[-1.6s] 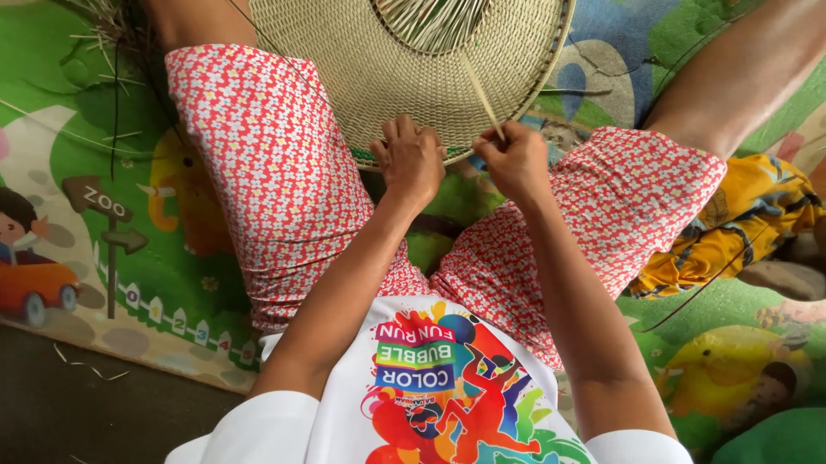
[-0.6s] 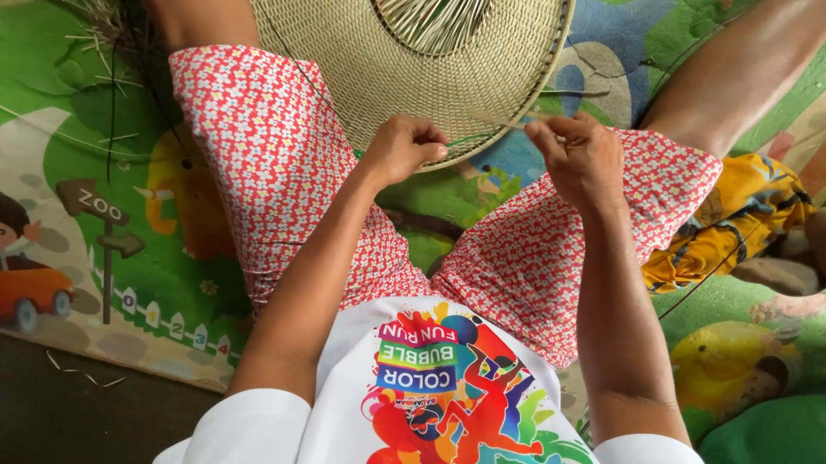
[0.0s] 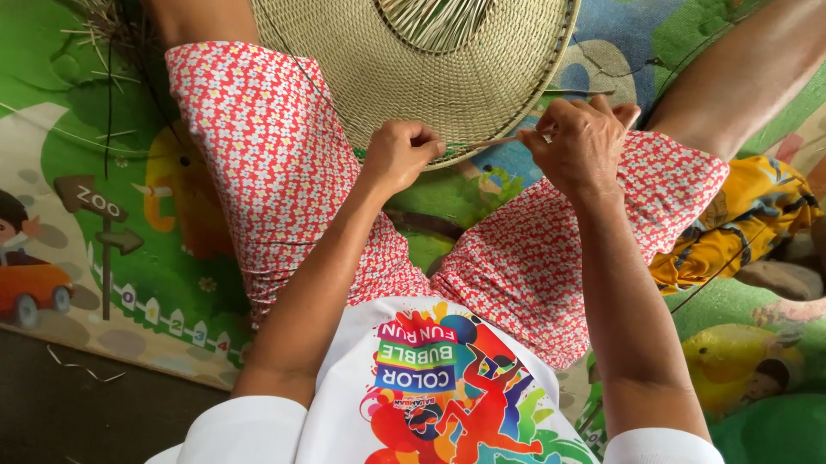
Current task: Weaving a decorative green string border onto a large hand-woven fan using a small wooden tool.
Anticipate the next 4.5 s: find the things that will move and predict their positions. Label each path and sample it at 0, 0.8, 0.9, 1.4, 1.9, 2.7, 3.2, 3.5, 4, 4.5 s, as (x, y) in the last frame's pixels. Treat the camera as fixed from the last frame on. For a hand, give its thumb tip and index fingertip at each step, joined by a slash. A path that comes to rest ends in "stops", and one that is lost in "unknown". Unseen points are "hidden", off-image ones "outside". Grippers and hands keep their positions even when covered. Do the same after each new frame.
large woven straw fan: (416, 59) (412, 63) (412, 64) (412, 63) (411, 62) (425, 35) stops
small pointed wooden tool: (506, 139) (500, 142) (500, 142) (526, 112) (549, 74) (615, 79) (617, 93) (618, 102) (619, 116) (534, 121)
long green string: (458, 147) (455, 150) (456, 150) (455, 149) (498, 132) (573, 124) (671, 144) (592, 134) (696, 115) (686, 102)
left hand: (442, 150)/(439, 149) (434, 147)/(431, 154) (435, 149)/(431, 155) (437, 149)/(429, 155) (446, 156)/(431, 155) (426, 208)/(435, 163) (421, 213)/(430, 169) (429, 215)/(428, 168) (440, 221)/(425, 166) (440, 222)/(426, 167)
right hand: (522, 129)/(545, 128) (513, 137)/(538, 140) (515, 139)/(539, 140) (539, 113)/(558, 117) (506, 125)/(528, 121) (614, 119)/(628, 124) outside (593, 152)/(597, 159) (552, 123)/(551, 138) (511, 139)/(517, 151)

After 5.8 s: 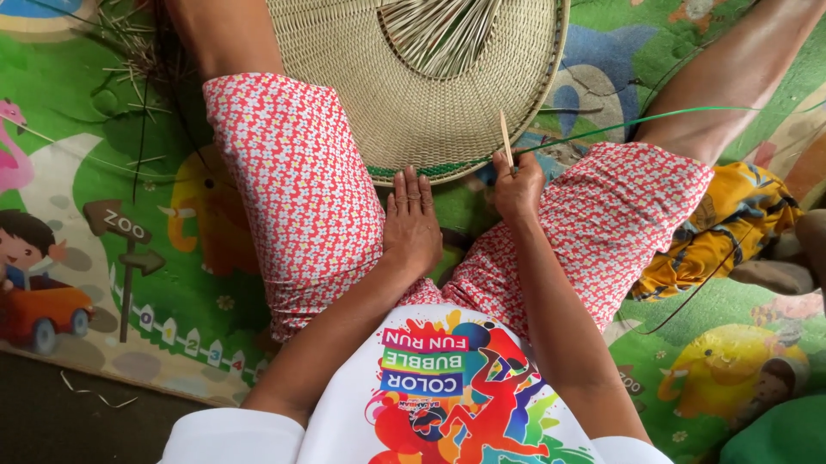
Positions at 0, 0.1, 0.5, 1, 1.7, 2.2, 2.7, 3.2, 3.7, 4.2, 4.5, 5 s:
large woven straw fan: (421, 70) (421, 70) (421, 69) (423, 72) (421, 70) (426, 60) (426, 60) (429, 13) (425, 2) outside outside (520, 5)
small pointed wooden tool: (506, 139) (507, 139) (509, 140) (494, 143) (492, 143) (612, 139) (580, 153) (580, 153) (580, 153) (580, 153) (580, 153) hidden
curved knife with wooden handle: (456, 238) (456, 238) (456, 238) (456, 238) (456, 238) (457, 238) (498, 144) (748, 129) (799, 145) (794, 152) outside (506, 106)
long green string: (632, 122) (632, 123) (633, 123) (626, 122) (629, 118) (782, 65) (782, 65) (782, 65) (782, 65) (782, 65) (782, 65) (423, 179)
left hand: (436, 235)/(421, 179) (436, 236)/(421, 179) (436, 235)/(421, 180) (438, 236)/(421, 179) (434, 236)/(428, 179) (434, 219)/(437, 221) (516, 143)/(493, 141) (556, 97)/(548, 120) (560, 98)/(561, 74) (541, 109)/(549, 101) (524, 152)/(528, 151) (471, 219)/(464, 196)
right hand: (498, 156)/(504, 158) (499, 155)/(505, 157) (494, 155)/(501, 157) (484, 160)/(491, 156) (479, 159)/(501, 147) (583, 172)/(573, 173) (520, 194)/(571, 159) (818, 162)/(771, 150) (822, 172)/(815, 162) (818, 177)/(815, 164) outside (471, 129)/(474, 127)

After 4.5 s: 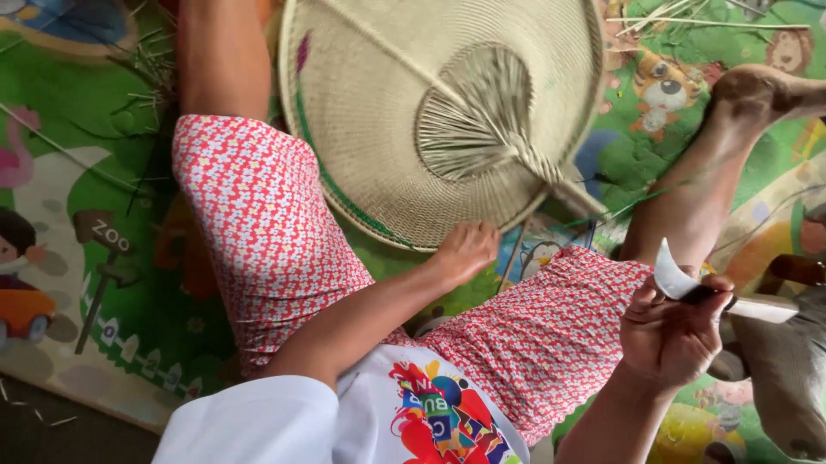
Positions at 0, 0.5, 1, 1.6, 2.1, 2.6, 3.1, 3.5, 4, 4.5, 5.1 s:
large woven straw fan: (441, 97) (479, 122) (479, 122) (479, 122) (479, 122) (479, 122) (479, 122) (479, 122) (502, 123) (493, 125) (506, 107)
curved knife with wooden handle: (716, 299) (471, 209) (428, 199) (423, 204) (421, 205) (419, 208) (417, 206) (413, 203) (449, 193) (438, 184) (384, 277)
long green string: (626, 209) (378, 261) (360, 261) (374, 263) (371, 262) (366, 260) (369, 258) (541, 265) (509, 269) (516, 266) (458, 260)
left hand: (476, 237)/(479, 237) (422, 293)/(418, 271) (399, 265)/(400, 272) (403, 263)/(405, 267) (397, 278)/(407, 274) (382, 269)/(389, 284) (382, 260)/(381, 273) (338, 238)/(329, 215) (367, 192)/(360, 190) (393, 226)/(394, 230) (362, 150)/(356, 154)
right hand: (720, 295)/(722, 285) (428, 217)/(431, 215) (393, 212)/(406, 198) (391, 215)/(400, 204) (393, 215)/(406, 209) (392, 217)/(405, 210) (390, 214)/(401, 208) (388, 217)/(399, 210) (414, 194)/(433, 190) (405, 186)/(421, 182) (413, 304)/(407, 279)

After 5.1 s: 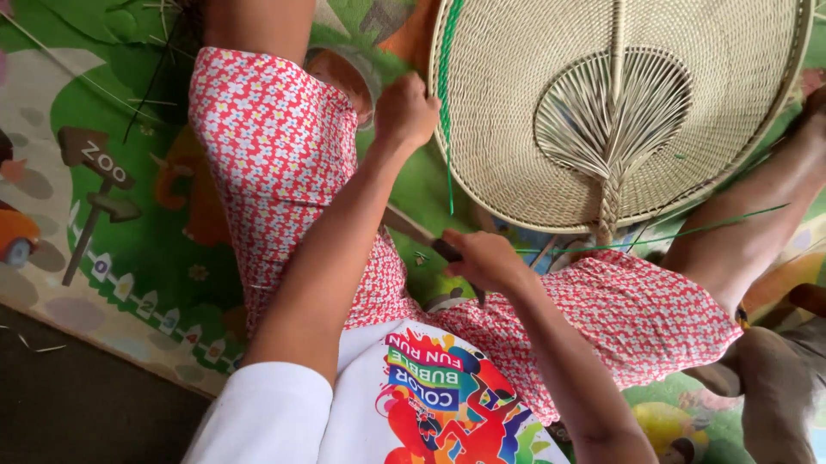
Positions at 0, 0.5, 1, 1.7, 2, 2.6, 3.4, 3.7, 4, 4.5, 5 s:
large woven straw fan: (616, 84) (636, 40) (611, 35) (618, 37) (621, 37) (630, 39) (560, 79) (507, 122) (492, 115) (511, 154) (511, 154)
curved knife with wooden handle: (432, 241) (432, 323) stops
long green string: (632, 242) (632, 242) (632, 242) (632, 242) (632, 242) hidden hidden hidden hidden (556, 201) (303, 178)
left hand: (429, 98)/(420, 101) (469, 136)/(469, 146) (469, 137)/(473, 145) (461, 136)/(463, 145) (459, 139)/(460, 145) (408, 89)/(412, 92) (466, 232)/(467, 231) (486, 280)/(486, 277) (489, 275)/(493, 268) (560, 168)/(556, 192) outside
right hand: (453, 273)/(450, 247) (491, 114)/(490, 110) (455, 100)/(463, 101) (458, 103)/(467, 102) (462, 100)/(468, 100) (468, 98)/(468, 99) (627, 177)/(636, 191) (619, 172)/(641, 181) (608, 179)/(622, 189) (589, 210)/(556, 194) (539, 283)/(538, 279)

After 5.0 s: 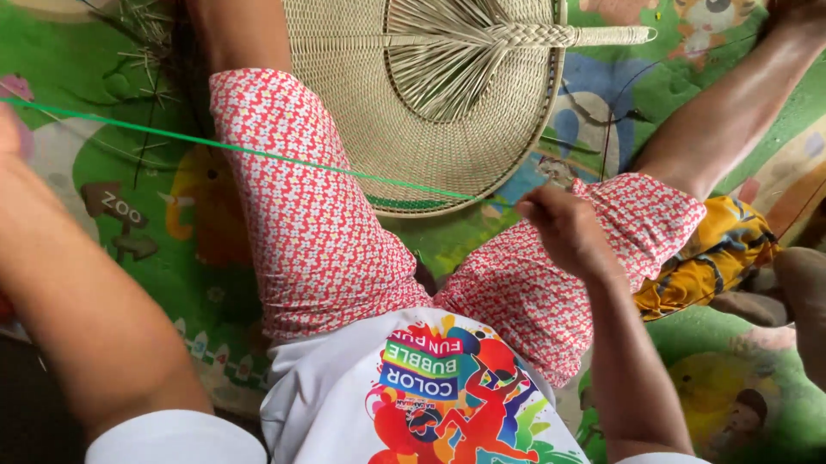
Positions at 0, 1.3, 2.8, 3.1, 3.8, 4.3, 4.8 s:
long green string: (265, 155) (288, 206) (219, 175) (419, 208) (436, 212) (426, 209) (203, 217)
left hand: outside (444, 233)/(446, 240) unknown
right hand: (519, 208)/(518, 205) (458, 218)/(448, 226) (693, 151)/(686, 162) (477, 204)/(466, 200) (488, 197)/(481, 219) (509, 209)/(528, 196) (532, 201)/(538, 201)

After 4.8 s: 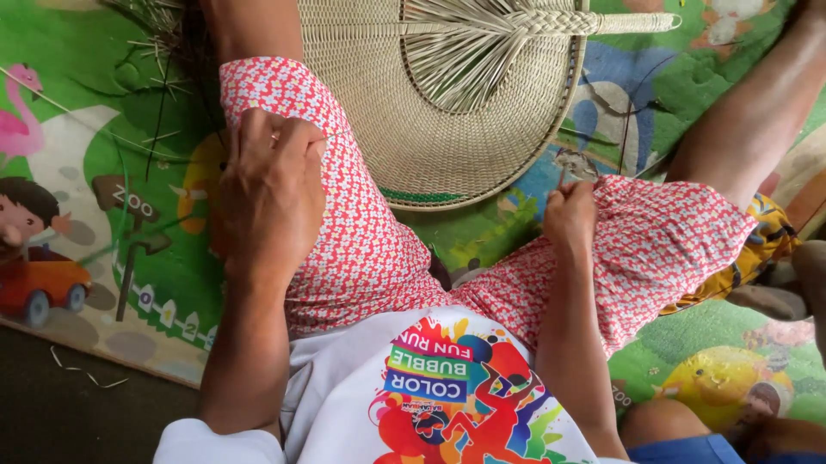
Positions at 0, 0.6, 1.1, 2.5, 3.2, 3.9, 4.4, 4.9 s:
small pointed wooden tool: (563, 178) (494, 210) (554, 200) (518, 190) (502, 190) stops
long green string: (213, 213) (322, 237) (320, 242) (313, 262) stops
left hand: (326, 145)/(325, 148) (465, 191)/(468, 191) (469, 182)/(468, 183) (420, 192)/(411, 191) (420, 192)/(412, 194) (422, 193)/(416, 194) (424, 189)/(420, 190) (427, 187)/(419, 188)
right hand: (554, 193)/(560, 193) (500, 216)/(500, 205) (546, 197)/(546, 190) (525, 189)/(537, 190) (514, 189)/(527, 189) stops

